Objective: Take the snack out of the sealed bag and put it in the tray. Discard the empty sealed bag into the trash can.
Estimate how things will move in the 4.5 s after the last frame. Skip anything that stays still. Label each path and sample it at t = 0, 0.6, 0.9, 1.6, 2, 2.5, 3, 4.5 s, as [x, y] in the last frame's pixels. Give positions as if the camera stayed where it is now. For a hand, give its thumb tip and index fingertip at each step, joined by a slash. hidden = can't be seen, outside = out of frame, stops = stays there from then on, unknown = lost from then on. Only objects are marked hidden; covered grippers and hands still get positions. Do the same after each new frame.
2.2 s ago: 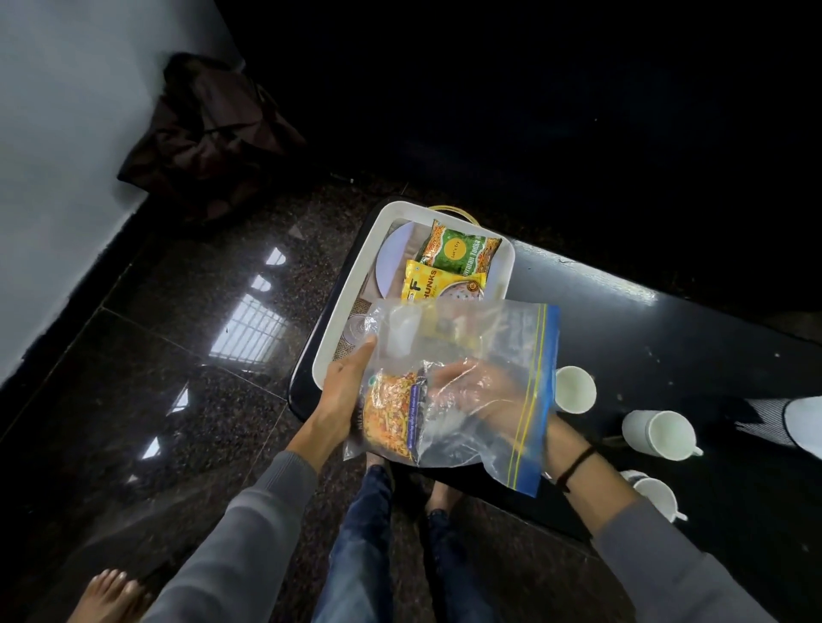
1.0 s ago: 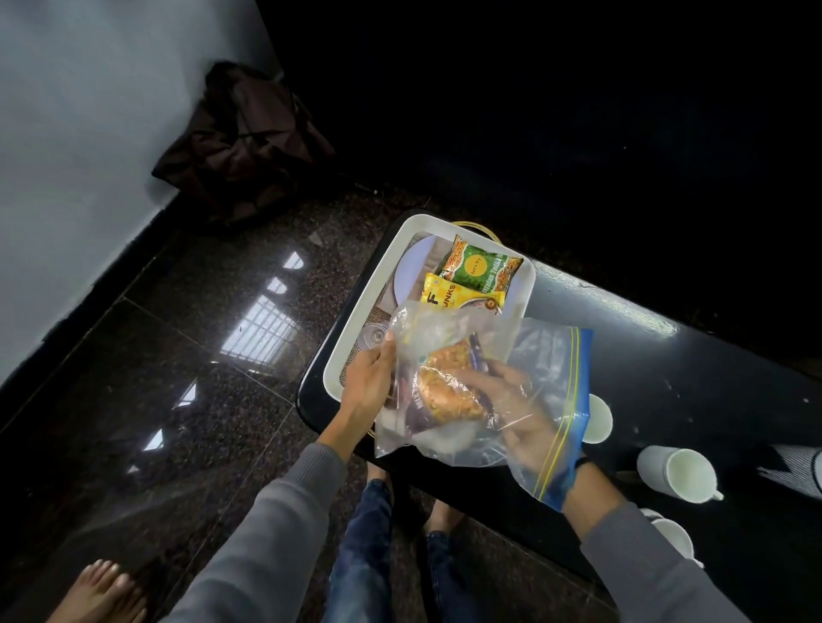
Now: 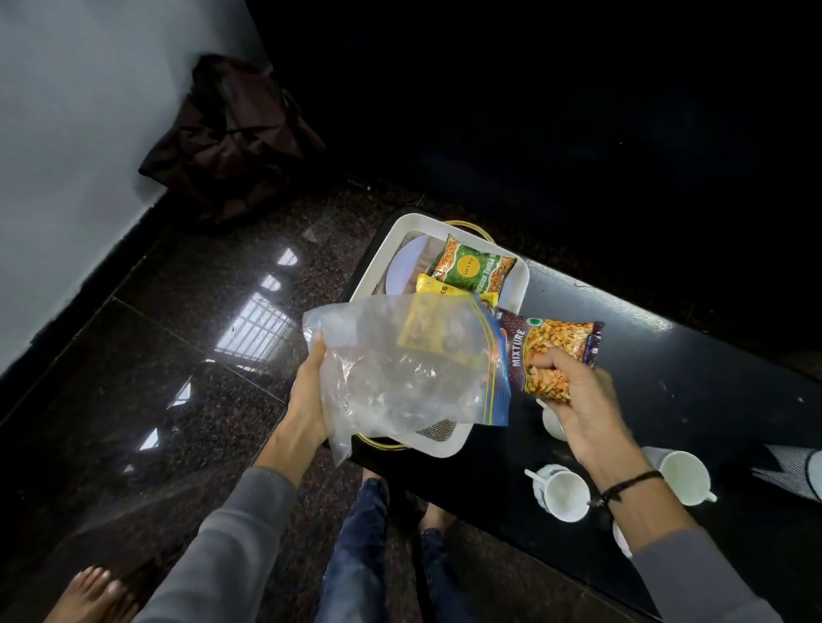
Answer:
clear zip bag with blue seal: [405, 366] [377, 309] [387, 322] [452, 375] [509, 455] [666, 454] [684, 463] outside
brown Haldiram's mixture packet: [546, 356] [432, 390] [424, 398] stops
left hand: [327, 332]/[368, 339] [300, 319]/[330, 307] [312, 318]/[339, 309] [398, 341]/[397, 342] [504, 360]/[493, 345] [743, 423]/[668, 414] [585, 371]/[619, 372] outside
right hand: [531, 363]/[535, 353] [426, 400]/[431, 389] [420, 396]/[451, 417] [504, 341]/[497, 354] [500, 391]/[535, 310] [651, 389]/[637, 369] [668, 463]/[672, 383] outside

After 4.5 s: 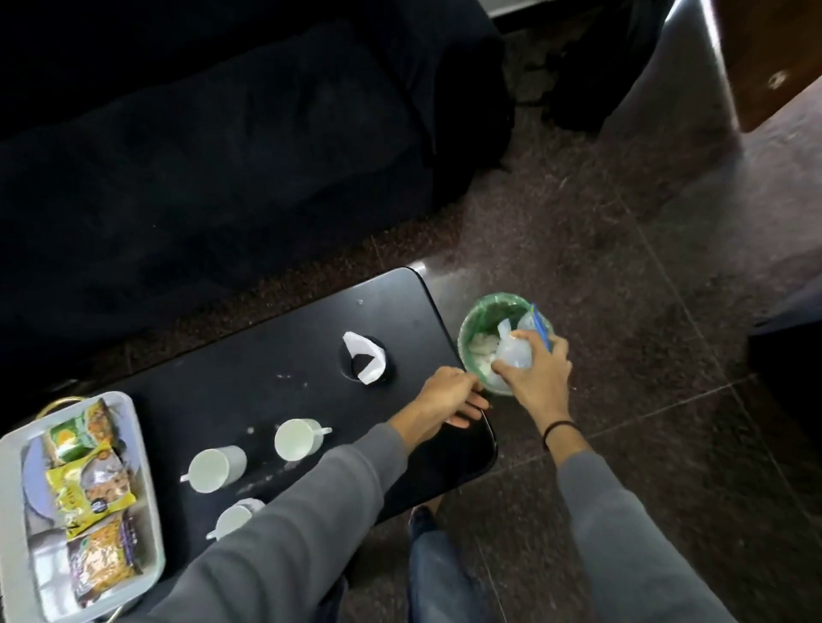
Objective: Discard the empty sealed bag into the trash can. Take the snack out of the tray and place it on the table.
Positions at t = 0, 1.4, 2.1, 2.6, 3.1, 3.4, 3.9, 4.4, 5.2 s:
clear zip bag with blue seal: [520, 344] [469, 367] hidden hidden hidden hidden hidden hidden hidden
yellow Zoff soya chunks packet: [91, 489] [91, 489] [91, 489] [98, 483] [82, 483] [55, 472] [97, 443] [173, 400] [169, 398]
left hand: [474, 379]/[482, 392] [372, 407]/[380, 416] [61, 539]/[79, 541] [64, 513]/[63, 521] [36, 498]/[41, 510] outside/[28, 472] [74, 446]/[82, 438] [140, 400]/[146, 399] [135, 416]/[125, 403]
right hand: [493, 369]/[511, 339] [386, 409]/[388, 409] [56, 527]/[64, 532] [101, 473]/[121, 451] [88, 469]/[113, 471] [71, 493]/[91, 470] [69, 451]/[100, 430] [163, 389]/[173, 388] [173, 391]/[193, 371]

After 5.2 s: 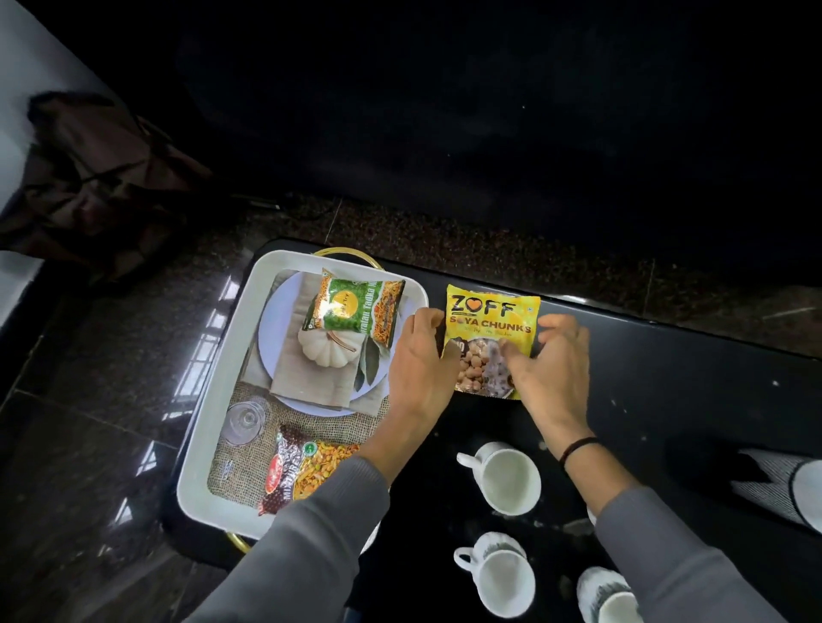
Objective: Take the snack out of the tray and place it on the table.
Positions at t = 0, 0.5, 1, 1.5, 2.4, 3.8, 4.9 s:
brown Haldiram's mixture packet: [308, 470] [308, 470] [308, 470] [308, 470] [308, 470] [308, 470] [318, 398]
green snack packet: [355, 307] [349, 302] [345, 306] [416, 304] [590, 361] [570, 359] [570, 359]
left hand: [449, 340]/[439, 313] [347, 303]/[355, 320] [352, 312]/[345, 318] [410, 326]/[397, 304] [591, 378]/[571, 365] [370, 393]/[378, 381] [301, 397]/[307, 369]
right hand: [502, 339]/[535, 329] [366, 293]/[384, 279] [361, 305]/[383, 291] [408, 320]/[419, 314] [599, 361]/[584, 370] [402, 403]/[412, 398] [332, 421]/[351, 382]

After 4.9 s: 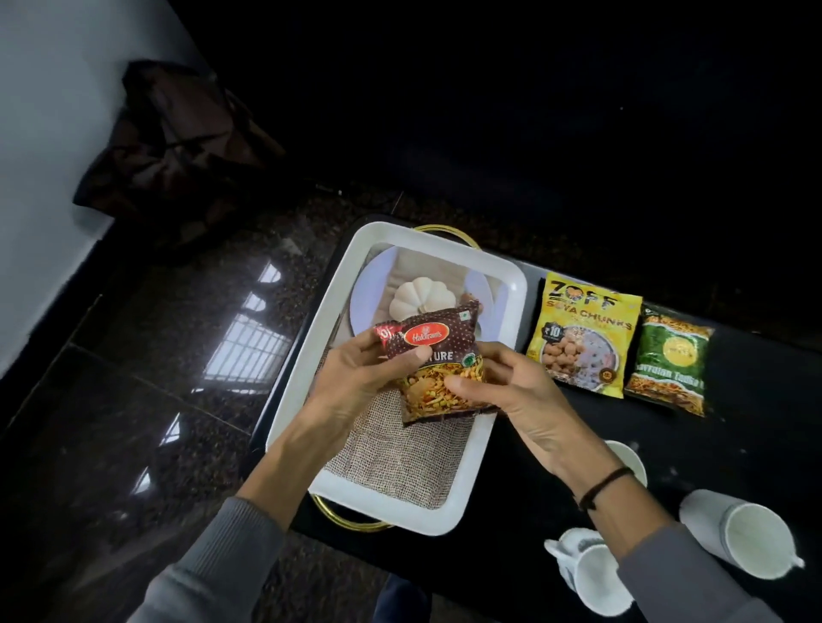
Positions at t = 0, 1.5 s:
brown Haldiram's mixture packet: [434, 364] [783, 384]
left hand: [425, 358]/[418, 336] [778, 377]/[747, 355]
right hand: [447, 387]/[457, 354] [793, 382]/[792, 378]

